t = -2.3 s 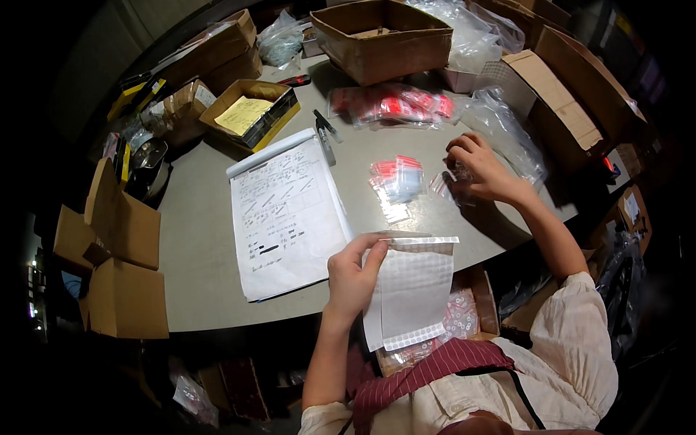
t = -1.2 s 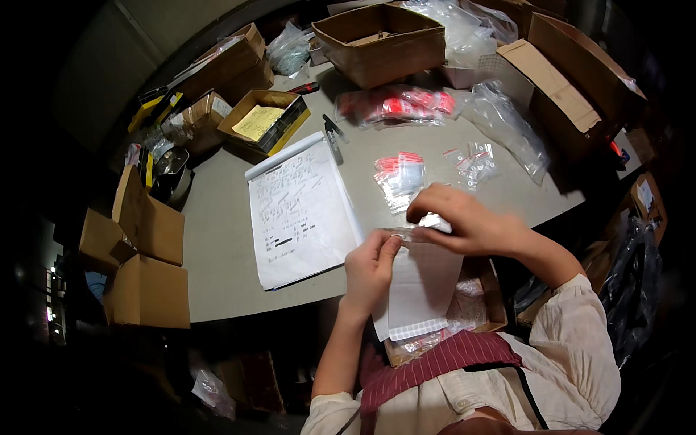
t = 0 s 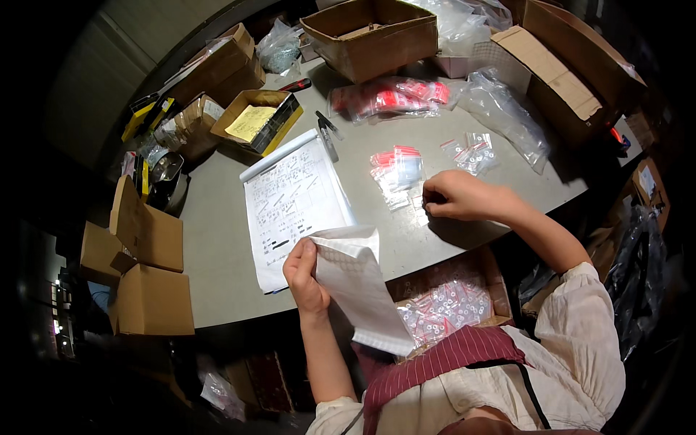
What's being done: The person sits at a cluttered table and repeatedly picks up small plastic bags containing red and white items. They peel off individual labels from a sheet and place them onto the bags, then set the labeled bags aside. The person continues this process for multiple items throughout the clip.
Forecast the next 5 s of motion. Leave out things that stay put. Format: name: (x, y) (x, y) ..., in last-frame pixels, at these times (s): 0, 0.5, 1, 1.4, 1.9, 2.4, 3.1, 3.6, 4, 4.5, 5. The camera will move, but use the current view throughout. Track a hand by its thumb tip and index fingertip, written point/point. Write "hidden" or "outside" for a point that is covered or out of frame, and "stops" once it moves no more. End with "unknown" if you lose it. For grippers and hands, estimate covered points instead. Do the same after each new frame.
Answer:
white label sheet with small blue stickers: (360, 295) (366, 290) (367, 288) (371, 295) (359, 296) (253, 192) (288, 252) stops
white label sheet with dark printed stickers: (357, 238) (358, 238) (357, 232) (362, 232) (371, 233) (430, 168) (420, 226) (381, 242) (417, 245) (430, 286) (442, 282)
left hand: (305, 243)/(320, 237) (306, 245)/(321, 241) (306, 246)/(321, 242) (314, 247)/(328, 251) (310, 252)/(314, 246) (188, 187)/(195, 176) (265, 287)/(270, 289) (365, 278)/(364, 248) (412, 302)/(416, 282) (407, 278)/(399, 254) (417, 270)/(418, 259)
right hand: (433, 208)/(433, 200) (440, 191)/(438, 176) (434, 169)/(428, 158) (426, 177)/(427, 166) (398, 216)/(387, 214) (491, 198)/(451, 165) (480, 247)/(447, 227) (470, 285)/(430, 251) (443, 285)/(421, 268) (449, 282)/(426, 254) (458, 266)/(452, 252)

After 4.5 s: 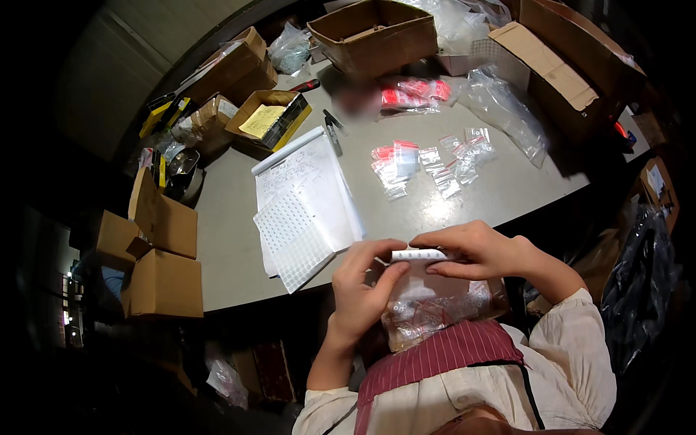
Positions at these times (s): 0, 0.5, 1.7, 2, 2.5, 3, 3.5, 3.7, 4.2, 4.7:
white label sheet with dark printed stickers: (420, 272) (434, 269) (417, 248) (416, 250) (413, 247) (410, 254) (410, 253) (409, 256) (412, 251) (411, 249)
left hand: (398, 263)/(390, 240) (409, 257)/(411, 247) (391, 233)/(389, 230) (393, 235)/(392, 231) (390, 231)/(390, 227) (381, 236)/(383, 231) (389, 236)/(388, 232) stops
right hand: (439, 269)/(417, 241) (449, 254)/(444, 240) (451, 191)/(454, 181) (442, 173)/(443, 160) (441, 160)/(435, 143) (459, 258)/(450, 246) (444, 227)/(437, 216) (441, 235)/(436, 225) (469, 216)/(466, 203) (457, 174)/(462, 167)

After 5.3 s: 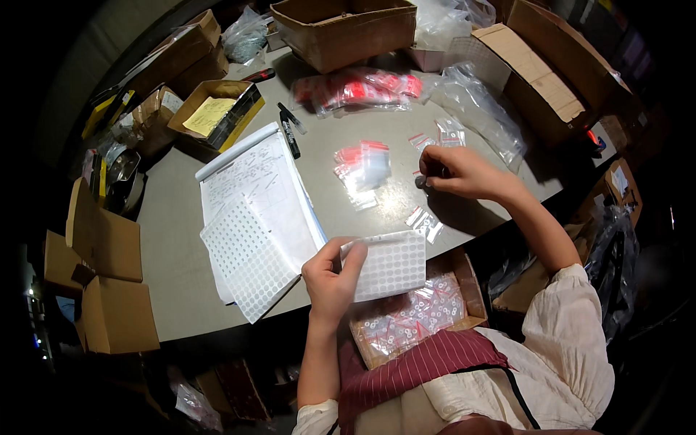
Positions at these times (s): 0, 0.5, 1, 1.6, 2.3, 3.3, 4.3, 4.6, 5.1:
small red-striped zip bag of washers: (424, 179) (429, 192) (445, 224) hidden hidden hidden hidden hidden hidden
small red-striped zip bag of washers: (422, 142) (422, 142) (422, 142) (422, 142) (434, 198) (434, 230) stops
left hand: (360, 248)/(359, 246) (354, 249)/(356, 244) (354, 251)/(354, 244) (354, 247)/(355, 243) (358, 248)/(359, 244) (367, 248)/(365, 240) (360, 248)/(364, 242) (353, 246)/(366, 239) (326, 246)/(340, 248)
right hand: (432, 183)/(431, 170) (439, 209)/(434, 182) (435, 242)/(428, 223) (445, 160)/(445, 148) (446, 203)/(443, 195) (396, 249)/(388, 237) (456, 190)/(453, 174) (456, 191)/(458, 172) (434, 215)/(430, 174)

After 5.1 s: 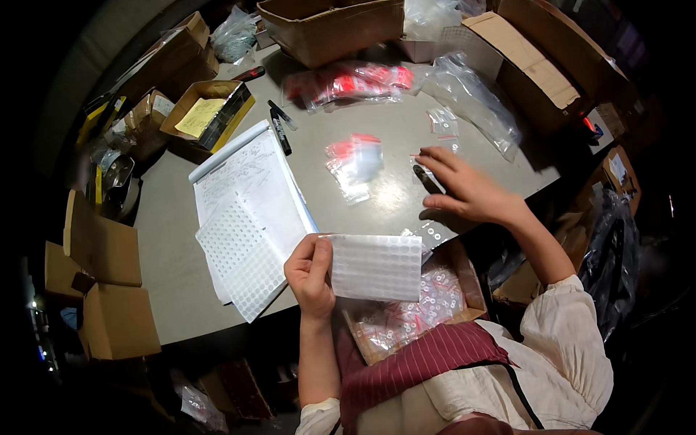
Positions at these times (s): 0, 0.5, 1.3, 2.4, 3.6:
small red-striped zip bag of washers: (443, 121) (443, 121) (443, 121) (447, 131) (427, 182)
left hand: (320, 242)/(334, 245) (343, 240)/(352, 233) (341, 237)/(348, 241) (344, 241)/(347, 244) (341, 239)/(345, 246)
right hand: (428, 207)/(422, 166) (434, 224)/(419, 217) (372, 254)/(361, 245) (450, 146)/(469, 139) (445, 129)/(436, 117)

